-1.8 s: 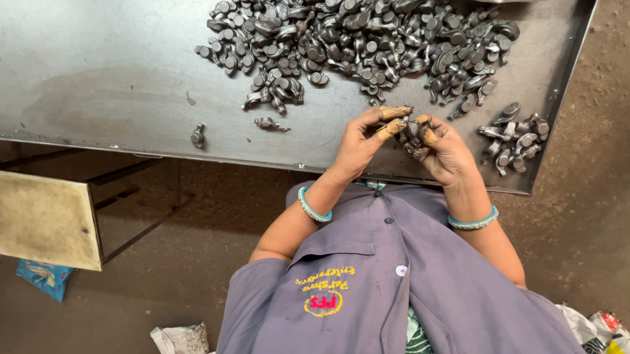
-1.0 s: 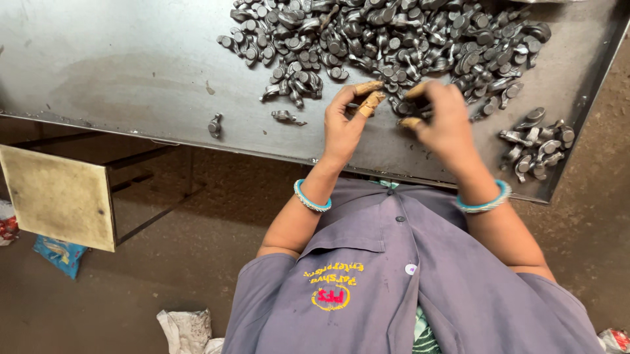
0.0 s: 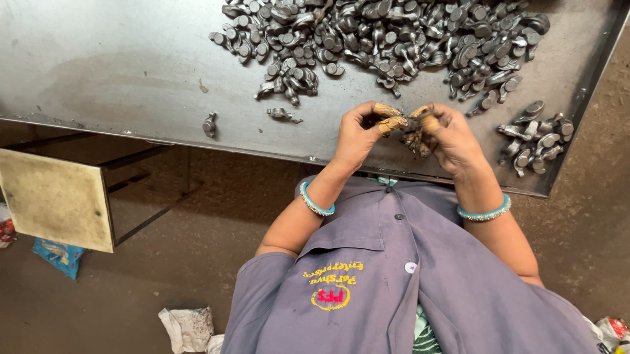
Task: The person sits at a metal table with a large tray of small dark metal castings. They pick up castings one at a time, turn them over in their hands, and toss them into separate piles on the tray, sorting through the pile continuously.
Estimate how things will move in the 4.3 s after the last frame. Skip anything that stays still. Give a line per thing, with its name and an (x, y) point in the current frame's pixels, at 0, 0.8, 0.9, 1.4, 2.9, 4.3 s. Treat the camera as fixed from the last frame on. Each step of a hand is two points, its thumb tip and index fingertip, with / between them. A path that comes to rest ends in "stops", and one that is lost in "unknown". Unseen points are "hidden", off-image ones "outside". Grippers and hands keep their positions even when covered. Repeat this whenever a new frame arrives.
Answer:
small dark metal casting: hidden (386, 90) (394, 100) (412, 117) hidden hidden
left hand: (399, 117)/(400, 110) (371, 100)/(367, 86) (380, 105)/(378, 87) (396, 114)/(397, 107) (406, 127)/(399, 113) (359, 108)/(356, 68)
right hand: (422, 117)/(416, 115) (398, 94)/(409, 82) (406, 101)/(418, 90) (433, 109)/(427, 110) (433, 116)/(431, 101) (411, 101)/(421, 89)

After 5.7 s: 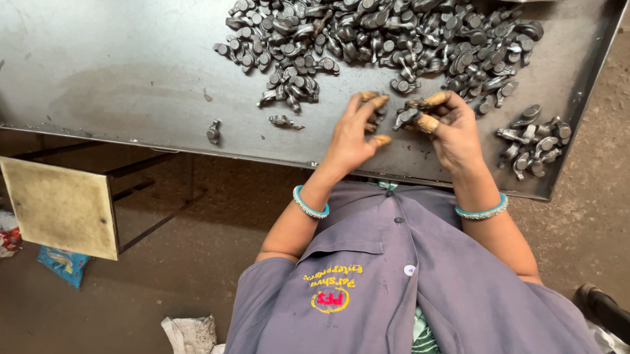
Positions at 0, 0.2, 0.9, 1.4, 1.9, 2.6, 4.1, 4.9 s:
small dark metal casting: (406, 117) (412, 120) (423, 132) hidden hidden hidden hidden hidden
small dark metal casting: hidden hidden (387, 112) (384, 118) (427, 125) (486, 53) hidden hidden
small dark metal casting: (285, 122) (285, 122) (285, 122) (285, 122) (299, 121) hidden hidden hidden
bunch of dark metal castings: (291, 88) (291, 88) (291, 88) (293, 88) (305, 98) (391, 109) (388, 105) hidden
left hand: (386, 136)/(384, 95) (403, 139)/(399, 112) (369, 128)/(357, 104) (290, 135)/(265, 74) (300, 128)/(287, 80) (384, 136)/(373, 94) (376, 138)/(363, 108) (383, 143)/(381, 118)
right hand: (418, 116)/(428, 101) (427, 119)/(434, 105) (424, 117)/(428, 109) (395, 124)/(386, 107) (438, 126)/(434, 112) (457, 108)/(466, 84) (419, 147)/(417, 136) (417, 120)/(432, 97)

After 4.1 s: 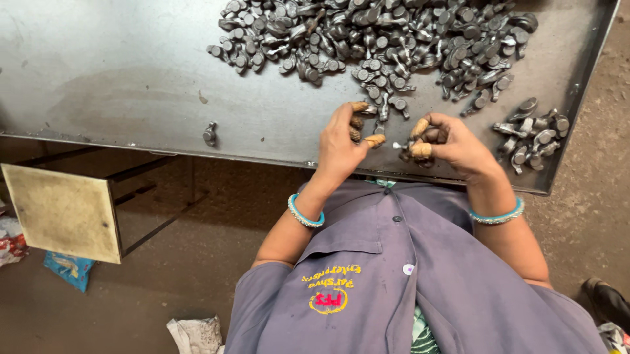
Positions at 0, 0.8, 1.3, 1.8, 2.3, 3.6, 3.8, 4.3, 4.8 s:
small dark metal casting: hidden (418, 105) (419, 127) (428, 86) hidden hidden hidden hidden hidden
small dark metal casting: hidden hidden hidden (401, 124) (423, 119) hidden hidden hidden hidden
small dark metal casting: hidden hidden hidden hidden (399, 130) (404, 128) (418, 132) (417, 134) hidden
left hand: (375, 135)/(361, 105) (381, 141)/(379, 115) (398, 135)/(399, 121) (381, 131)/(370, 115) (389, 136)/(383, 118) (379, 121)/(385, 102) (403, 126)/(410, 108) (402, 129)/(402, 114) (365, 126)/(358, 89)
right hand: (418, 144)/(416, 132) (416, 116)/(430, 93) (427, 129)/(428, 116) (422, 96)/(424, 77) (428, 126)/(434, 111) (410, 133)/(417, 117) (427, 129)/(428, 115) (421, 130)/(415, 125) (408, 96)/(421, 76)

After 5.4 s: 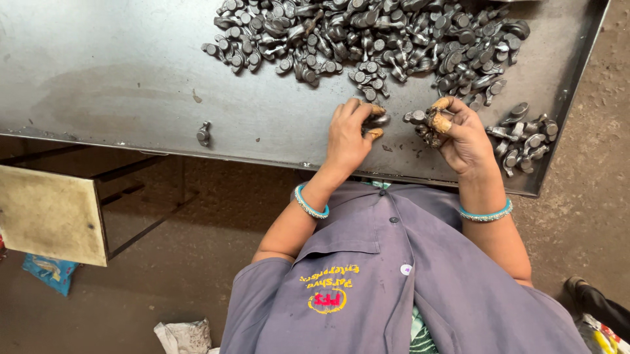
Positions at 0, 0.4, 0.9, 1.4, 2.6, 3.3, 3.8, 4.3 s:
small dark metal casting: (377, 120) (387, 130) (399, 129) (399, 129) hidden hidden hidden hidden
small dark metal casting: (417, 118) (462, 45) hidden hidden hidden hidden hidden hidden
small dark metal casting: hidden hidden hidden hidden (409, 111) (414, 125) (421, 135) hidden
bunch of dark metal castings: (369, 79) (369, 79) (369, 79) (369, 79) (371, 105) (392, 106) (392, 106) hidden
left hand: (375, 131)/(377, 111) (374, 129)/(374, 112) (381, 121)/(385, 105) (387, 119)/(386, 107) (378, 126)/(372, 83) (398, 133)/(399, 118) (387, 137)/(382, 122) (377, 136)/(368, 101)
right hand: (436, 118)/(439, 107) (447, 94)/(462, 68) (404, 132)/(413, 117) (409, 126)/(408, 117) (412, 123)/(415, 110) (430, 123)/(430, 110) (421, 121)/(422, 114) (415, 116)/(401, 99)

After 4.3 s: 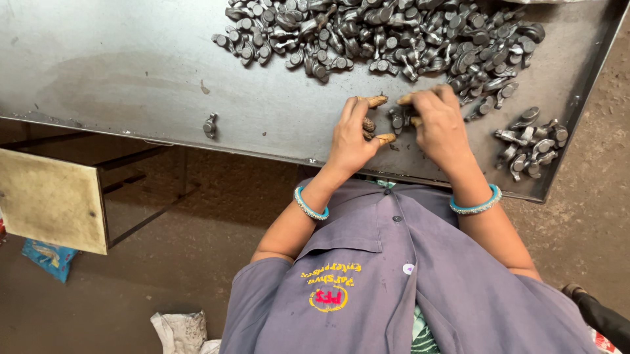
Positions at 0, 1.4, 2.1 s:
small dark metal casting: hidden (395, 119) (429, 120)
left hand: (383, 136)/(375, 100) (374, 116)/(377, 101) (338, 76)/(318, 45)
right hand: (422, 118)/(409, 100) (402, 129)/(409, 111) (433, 116)/(439, 104)

